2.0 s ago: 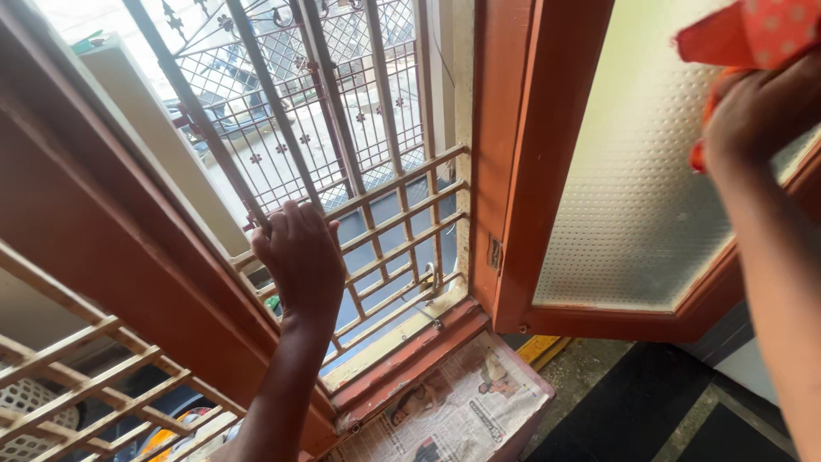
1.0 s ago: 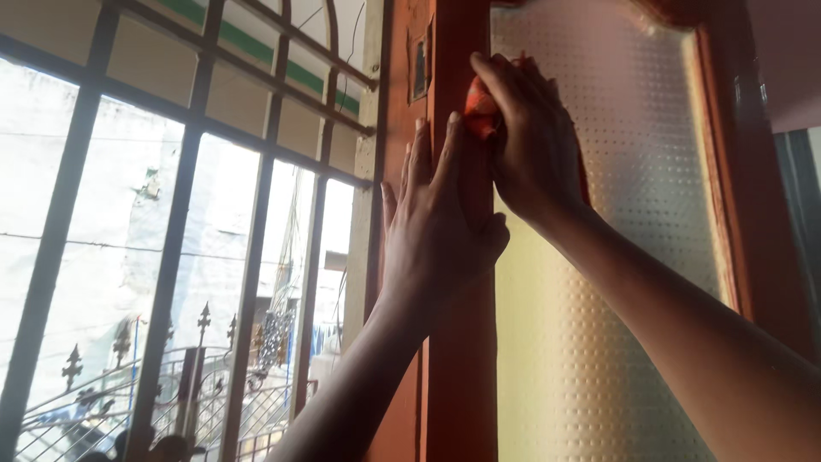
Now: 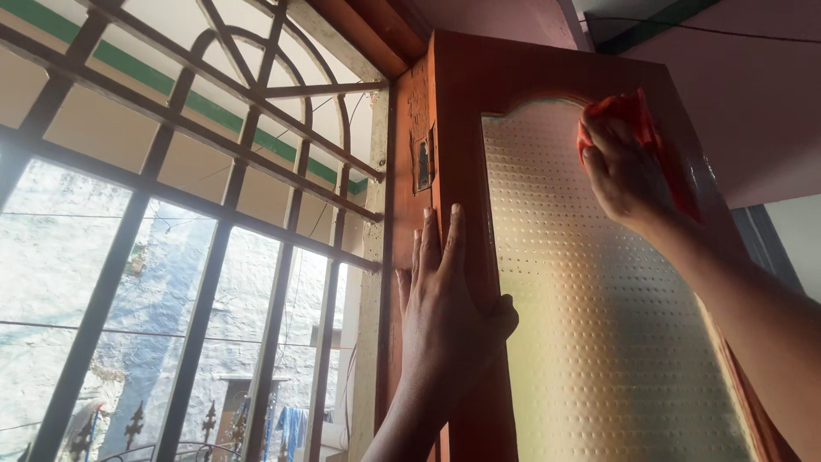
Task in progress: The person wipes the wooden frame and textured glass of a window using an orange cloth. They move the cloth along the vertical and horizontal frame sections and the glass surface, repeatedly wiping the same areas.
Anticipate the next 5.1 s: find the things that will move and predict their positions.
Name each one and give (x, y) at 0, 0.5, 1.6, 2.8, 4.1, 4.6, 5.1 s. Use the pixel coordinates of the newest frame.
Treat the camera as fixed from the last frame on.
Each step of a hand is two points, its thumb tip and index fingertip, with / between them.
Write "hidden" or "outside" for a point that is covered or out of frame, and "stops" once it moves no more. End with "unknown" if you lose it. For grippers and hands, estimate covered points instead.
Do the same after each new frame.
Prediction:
orange cloth: (631, 139) (545, 202) (577, 267) (714, 293) (406, 307) (482, 302) (701, 268)
wooden window shutter with textured glass: (603, 302) (605, 304) (593, 326) (564, 345) (539, 368) (577, 407) (573, 422)
left hand: (499, 309)/(450, 205) (494, 300)/(448, 197) (491, 312)/(440, 210) (454, 321)/(409, 235) (308, 445)/(308, 378) (334, 411)/(319, 351) (437, 441)/(378, 357)
right hand: (591, 148)/(586, 113) (502, 215)/(494, 171) (541, 292)/(531, 241) (671, 304)/(692, 243) (357, 365)/(357, 291) (429, 343)/(417, 291) (639, 270)/(652, 257)

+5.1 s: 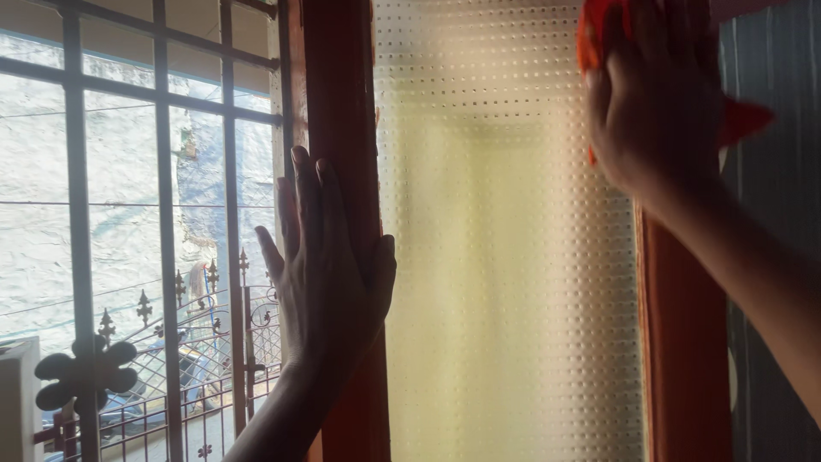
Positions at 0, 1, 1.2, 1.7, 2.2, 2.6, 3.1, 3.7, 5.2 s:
orange cloth: (654, 71) (661, 224) (538, 144) (377, 298) (674, 219) (681, 172) (664, 372) (405, 326) outside
wooden window shutter with textured glass: (507, 231) (500, 265) (508, 273) (518, 281) (513, 304) (510, 303) (513, 326) (518, 354) (505, 436)
left hand: (381, 243)/(314, 165) (377, 258)/(304, 194) (370, 249)/(309, 197) (322, 251)/(337, 218) (337, 275)/(327, 231) (340, 291)/(325, 245) (345, 297)/(333, 253) (308, 365)/(326, 322) outside/(326, 461)
right hand: (588, 81)/(608, 68) (606, 243)/(663, 188) (497, 139)/(520, 79) (371, 340)/(346, 285) (625, 249)/(647, 194) (635, 183)/(692, 133) (621, 395)/(645, 346) (371, 370)/(382, 318) outside

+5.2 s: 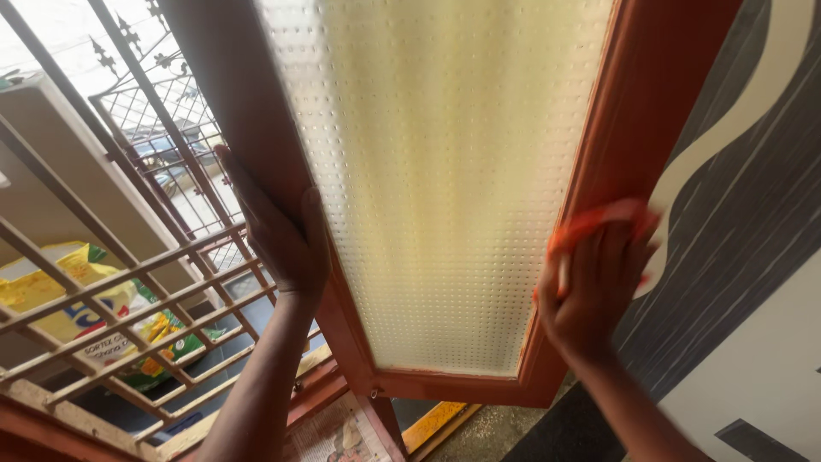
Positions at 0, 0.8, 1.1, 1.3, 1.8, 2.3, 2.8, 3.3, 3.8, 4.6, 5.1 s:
orange cloth: (600, 237) (589, 177) (338, 153) (285, 143) (423, 232) (543, 311) (560, 299) (444, 377) (326, 366) (392, 373) (543, 317)
wooden window shutter with textured glass: (443, 160) (430, 201) (419, 214) (421, 220) (384, 221) (429, 225) (429, 246) (411, 247) (383, 262) (390, 258) (440, 217)
left hand: (307, 188)/(218, 156) (304, 201)/(216, 171) (256, 215)/(229, 176) (240, 227)/(266, 196) (304, 252)/(246, 204) (336, 255)/(251, 217) (342, 256)/(256, 223) (332, 255)/(247, 222) (321, 257)/(245, 220) (290, 275)/(270, 231) (312, 271)/(271, 235)
right hand: (553, 251)/(586, 210) (514, 203)/(540, 156) (249, 144)/(265, 80) (247, 196)/(261, 142) (391, 250)/(412, 218) (518, 321)/(562, 292) (515, 333)/(556, 317) (426, 398)/(439, 372) (341, 335)/(339, 342) (401, 402)/(374, 375) (539, 338)/(541, 308)

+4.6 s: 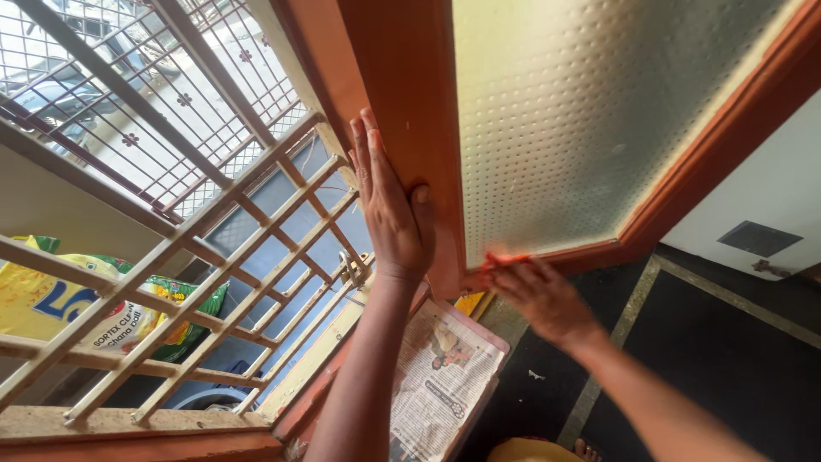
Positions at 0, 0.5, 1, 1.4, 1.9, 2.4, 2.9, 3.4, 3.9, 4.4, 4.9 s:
orange cloth: (504, 263) (715, 143) outside outside outside outside (560, 453) hidden outside outside (325, 209)
wooden window shutter with textured glass: (577, 109) (624, 31) outside outside (684, 4) (700, 119) (355, 201) (105, 393) (34, 245) (58, 172) (61, 198)
left hand: (420, 179)/(373, 127) (446, 166)/(385, 129) (719, 134)/(728, 46) (748, 146)/(736, 44) outside outside (381, 444)/(314, 424) unknown
right hand: (522, 288)/(488, 270) (710, 170)/(711, 133) outside outside outside/(789, 116) (725, 349)/(665, 336) (604, 207)/(557, 188) unknown

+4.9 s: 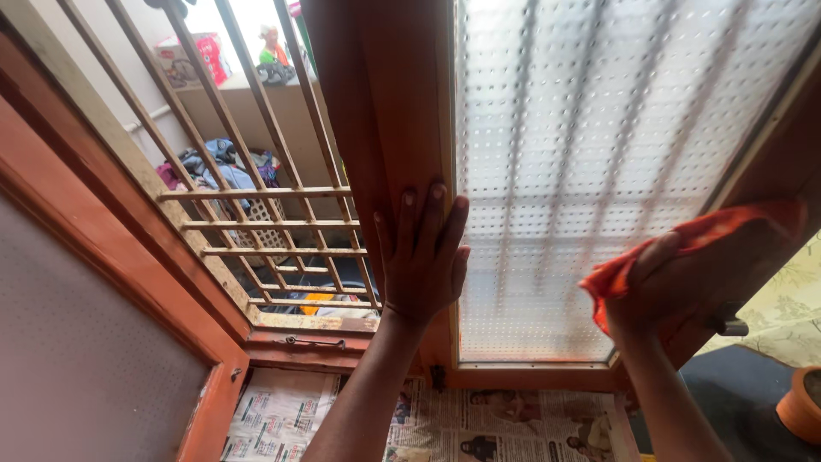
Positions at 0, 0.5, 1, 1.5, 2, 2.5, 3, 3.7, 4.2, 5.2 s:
orange cloth: (680, 250) (576, 225) (587, 288) (497, 369) (476, 358) (451, 360) (420, 383) (414, 373) (452, 422) (437, 421)
wooden window shutter with textured glass: (584, 148) (566, 159) (570, 203) (546, 233) (512, 228) (502, 234) (497, 259) (498, 239) (492, 216) (497, 230)
left hand: (463, 242)/(461, 198) (465, 242)/(461, 199) (465, 237)/(467, 193) (454, 241)/(456, 202) (443, 237)/(464, 201) (430, 231)/(452, 198) (460, 268)/(464, 241) (453, 256)/(456, 228) (412, 239)/(422, 212) (418, 248)/(433, 222)
right hand: (579, 176)/(620, 137) (548, 227)/(602, 190) (613, 267)/(604, 250) (492, 311)/(494, 318) (483, 303)/(486, 314) (446, 303)/(457, 310) (425, 326)/(434, 321) (429, 317)/(433, 320) (431, 355)/(440, 368) (411, 357)/(424, 367)

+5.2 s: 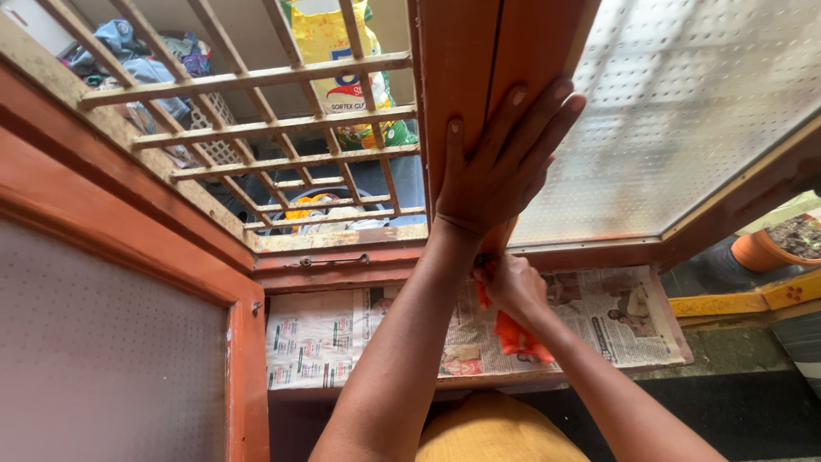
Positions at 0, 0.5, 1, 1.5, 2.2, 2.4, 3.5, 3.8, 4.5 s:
orange cloth: (513, 329) (550, 333) (547, 336) (519, 351) (503, 318) (534, 320) (510, 348) (522, 367) (613, 229)
wooden window shutter with textured glass: (673, 109) (704, 117) (710, 122) (668, 104) stops
left hand: (527, 142)/(573, 102) (556, 151)/(604, 113) (572, 170)/(605, 124) (465, 289)/(474, 284) (463, 276)/(472, 275) (462, 278)/(471, 275) (464, 289)/(479, 286) (461, 303)/(469, 298) (581, 253)/(606, 256)
right hand: (476, 266)/(489, 273) (498, 276)/(503, 281) (507, 282)/(509, 278) (507, 300)/(491, 300) (477, 258)/(488, 274) (479, 264)/(488, 276) (486, 295)/(484, 294) (479, 304)/(484, 324) (656, 220)/(708, 171)

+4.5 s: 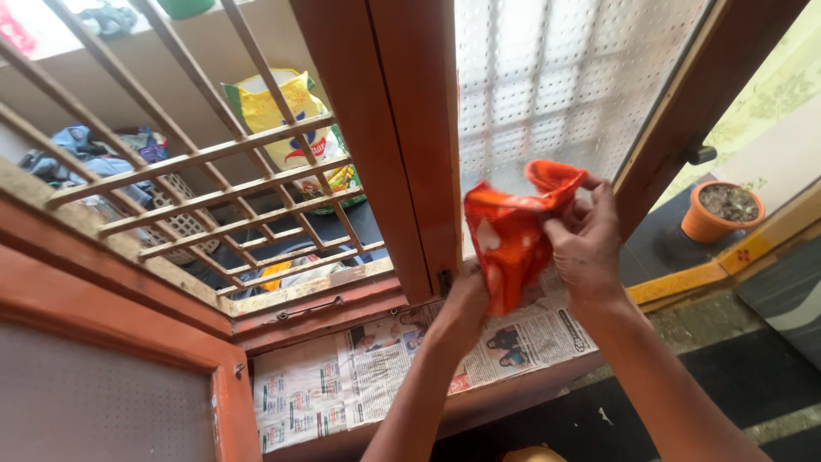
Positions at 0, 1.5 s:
orange cloth: (516, 231) (554, 11)
left hand: (501, 257)/(523, 255) (425, 36)/outside
right hand: (543, 216)/(568, 172) (485, 50)/outside

